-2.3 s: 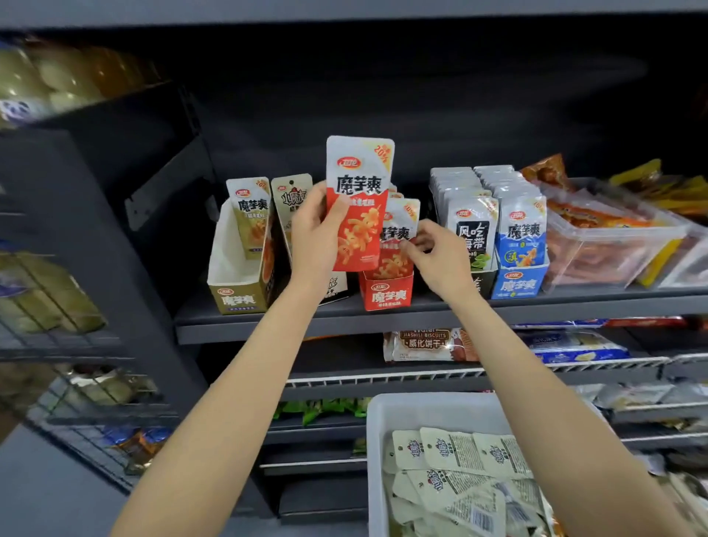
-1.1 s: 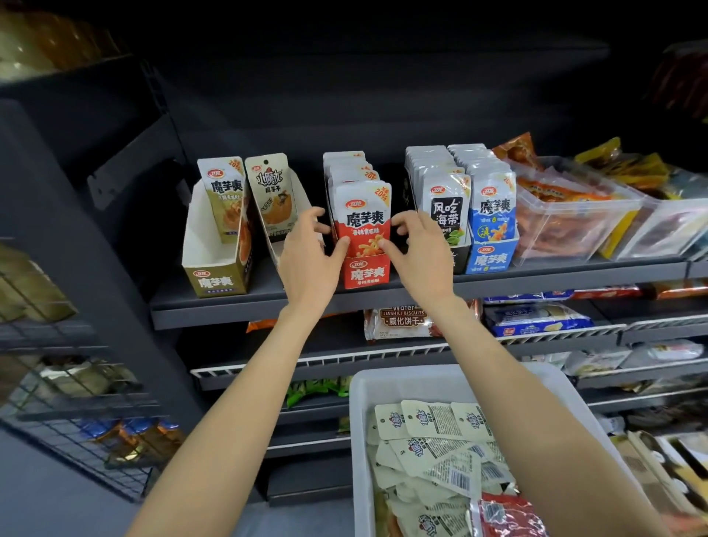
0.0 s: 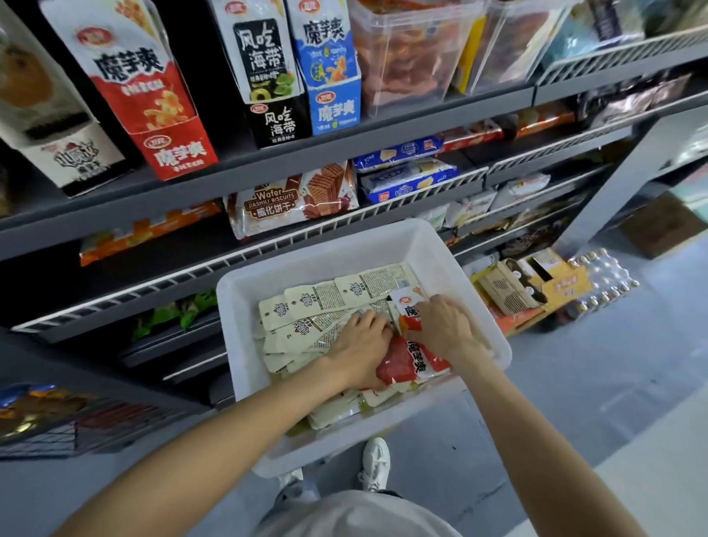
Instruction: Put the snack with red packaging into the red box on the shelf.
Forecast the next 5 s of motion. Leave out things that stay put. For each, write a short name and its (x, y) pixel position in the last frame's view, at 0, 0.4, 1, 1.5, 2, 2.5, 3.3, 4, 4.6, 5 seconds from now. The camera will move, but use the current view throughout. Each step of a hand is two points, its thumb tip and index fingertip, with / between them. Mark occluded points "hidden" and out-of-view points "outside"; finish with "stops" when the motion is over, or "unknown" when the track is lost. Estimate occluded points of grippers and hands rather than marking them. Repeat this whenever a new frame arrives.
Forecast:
red snack packet: (409, 361) (409, 359) (351, 318) (297, 279) (68, 9) (149, 80) hidden hidden hidden hidden
red snack packet: (409, 310) (406, 289) (445, 296) (377, 268) (212, 64) outside (56, 16) (91, 47) (93, 57) (89, 47)
left hand: (391, 382)/(388, 324) (395, 372)/(394, 330) (424, 342)/(408, 347) (286, 267)/(293, 264) (84, 42)/outside (155, 110)/(124, 116) (110, 94)/(109, 83) (147, 90)/outside (144, 87)/outside (139, 68)/outside
right hand: (404, 330)/(420, 308) (401, 312)/(412, 275) (457, 291)/(451, 263) (381, 263)/(384, 240) (259, 77)/(261, 44) outside (131, 26)/(152, 11) (150, 85)/(165, 40) (147, 97)/(149, 51) (136, 73)/outside

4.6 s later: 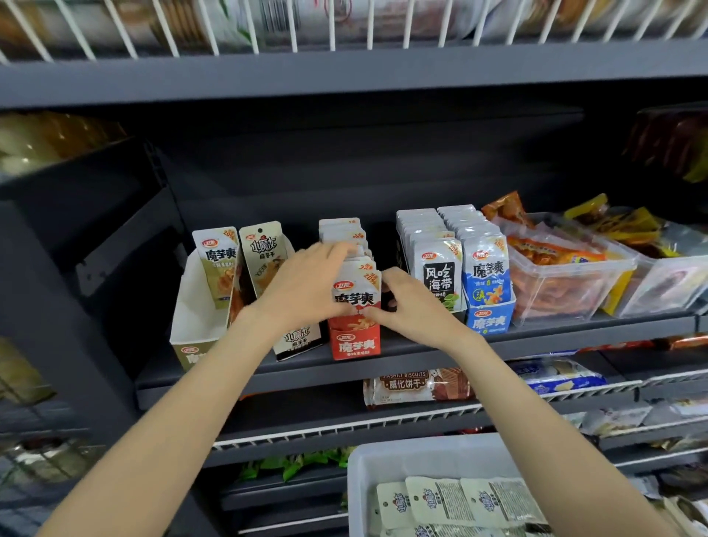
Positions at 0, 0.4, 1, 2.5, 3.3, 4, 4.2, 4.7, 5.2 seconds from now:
left hand: (361, 303)/(356, 241) (360, 290)/(360, 248) (358, 312)/(350, 243) (357, 310)/(357, 266) (338, 251)/(323, 237) (331, 243)/(321, 226) (326, 264)/(322, 250) (349, 282)/(329, 244) (316, 259)/(332, 235)
right hand: (359, 308)/(364, 276) (357, 293)/(365, 241) (363, 299)/(357, 260) (344, 239)/(337, 217) (349, 269)/(376, 230) (346, 259)/(374, 218) (354, 273)/(363, 252) (358, 282)/(372, 241) (364, 261)/(368, 240)

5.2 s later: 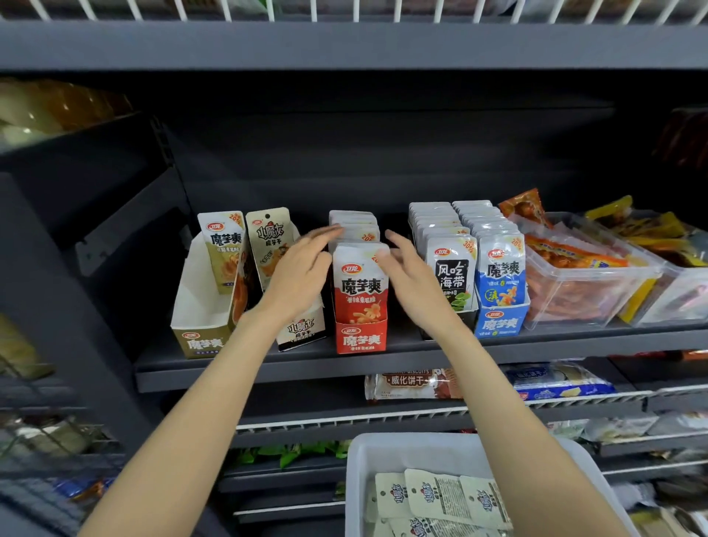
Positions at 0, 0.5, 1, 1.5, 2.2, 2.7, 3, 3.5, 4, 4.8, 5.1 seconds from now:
red display box: (361, 337) (373, 330) (374, 333) (366, 343) stops
left hand: (324, 249)/(342, 225) (331, 232)/(340, 216) (366, 249)/(335, 216) (358, 250)/(327, 228) (350, 235)/(341, 205) (352, 232)/(336, 206) (342, 220)/(353, 219) (349, 246)/(329, 220) (375, 304)/(356, 248) (359, 285)/(340, 238) (363, 263)/(334, 234)
right hand: (375, 254)/(380, 232) (375, 239)/(375, 239) (368, 253)/(370, 218) (361, 276)/(394, 232) (362, 231)/(360, 204) (365, 233)/(380, 193) (368, 236)/(387, 212) (369, 259)/(397, 226) (362, 307)/(382, 254) (359, 290)/(378, 236) (364, 286)/(394, 234)

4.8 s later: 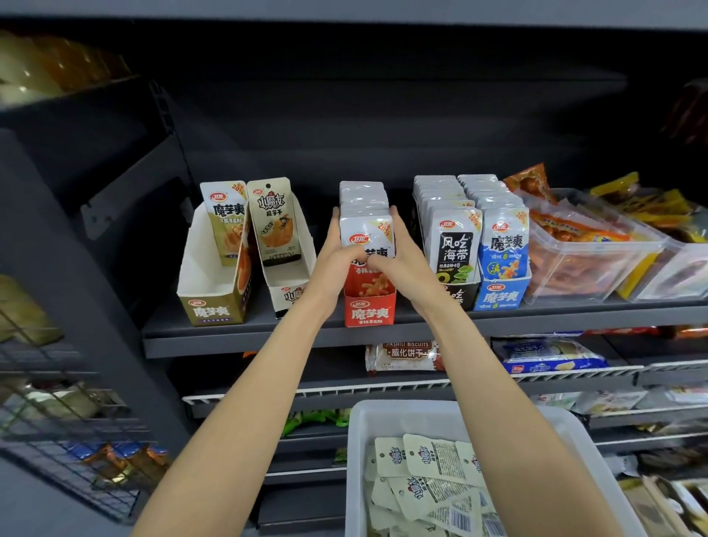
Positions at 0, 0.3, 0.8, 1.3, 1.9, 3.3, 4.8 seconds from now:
red snack packet: (368, 258) (369, 257) (372, 256) (371, 258) (373, 257) (371, 256) (404, 247)
red display box: (370, 310) (370, 309) (371, 310) (370, 311) (371, 310) (370, 311) (397, 299)
left hand: (363, 256)/(344, 209) (368, 233)/(339, 205) (354, 207)/(353, 199) (374, 233)/(325, 206) (355, 212)/(345, 198) (373, 273)/(334, 218) (406, 275)/(385, 227)
right hand: (364, 260)/(383, 207) (368, 257)/(399, 205) (371, 222)/(389, 183) (376, 257)/(381, 227) (373, 235)/(399, 195) (368, 271)/(380, 225) (407, 284)/(424, 255)

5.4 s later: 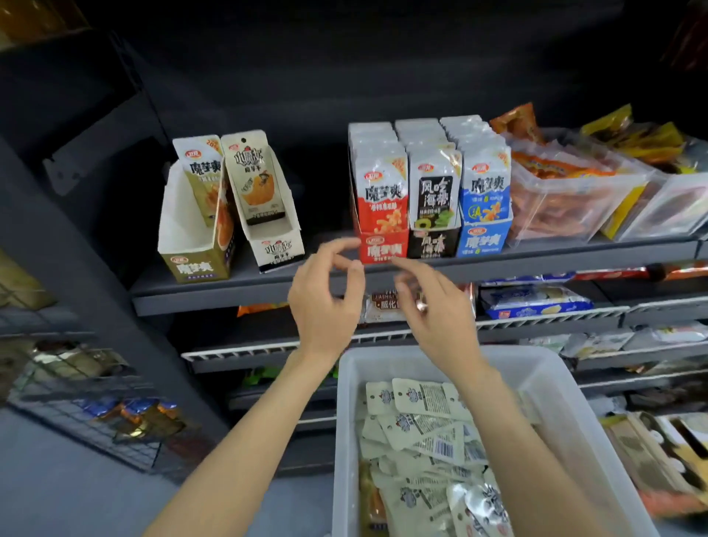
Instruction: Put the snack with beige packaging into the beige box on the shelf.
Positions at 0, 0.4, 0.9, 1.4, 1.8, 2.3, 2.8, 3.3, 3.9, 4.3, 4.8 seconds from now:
beige snack packet: hidden hidden hidden (427, 401) (420, 389) (303, 249) (205, 165) (246, 143) (270, 164) hidden hidden
beige snack packet: hidden hidden hidden (469, 395) (486, 381) (402, 265) (279, 159) (285, 208) (293, 218) (292, 189) (286, 193)
left hand: (355, 258)/(357, 239) (415, 435)/(425, 408) (449, 431)/(429, 377) (421, 408)/(423, 392) (393, 368)/(397, 368) (288, 282)/(262, 250) (176, 170)/(166, 119) (206, 128)/(208, 103) (260, 155)/(263, 144) (253, 143)/(263, 139) (257, 174)/(260, 160)
right hand: (401, 282)/(395, 259) (485, 441)/(475, 421) (481, 429)/(475, 382) (485, 407)/(483, 388) (489, 394)/(488, 391) (410, 250)/(403, 238) (290, 162)/(291, 143) (291, 191)/(300, 190) (298, 198)/(307, 199) (305, 170)/(311, 161) (311, 215)/(305, 199)

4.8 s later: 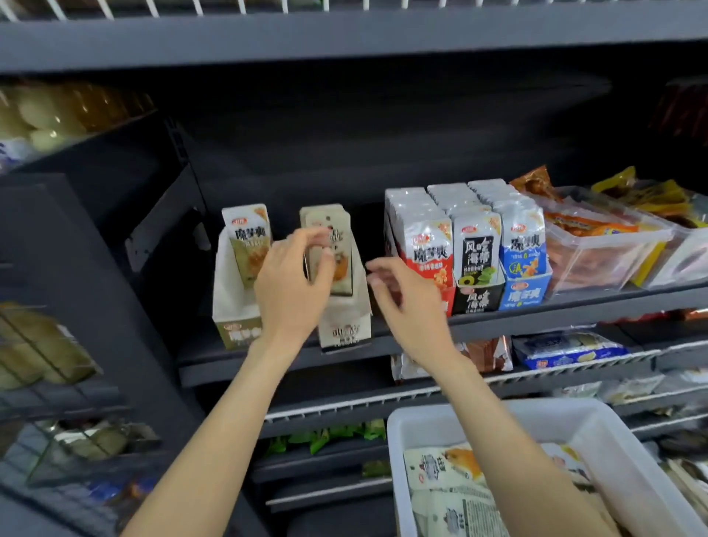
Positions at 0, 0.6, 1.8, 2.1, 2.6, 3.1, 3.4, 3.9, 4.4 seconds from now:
beige snack packet: hidden hidden (490, 479) (473, 459) (331, 241) (325, 243) (322, 267) hidden hidden
beige snack packet: hidden hidden (542, 469) (526, 433) (440, 266) (366, 204) (344, 223) (330, 262) (329, 258)
left hand: (325, 244)/(325, 231) (488, 522)/(480, 468) (465, 461)/(468, 457) (470, 452)/(465, 447) (329, 265)/(317, 241) (313, 244)/(315, 223) (299, 247)/(309, 217) (309, 244)/(294, 203) (423, 377)/(428, 374)
right hand: (373, 280)/(365, 264) (512, 506)/(500, 465) (567, 467)/(561, 462) (547, 441)/(541, 429) (464, 253)/(461, 238) (383, 201)/(388, 195) (360, 212)/(363, 199) (340, 238)/(350, 210) (462, 373)/(455, 363)

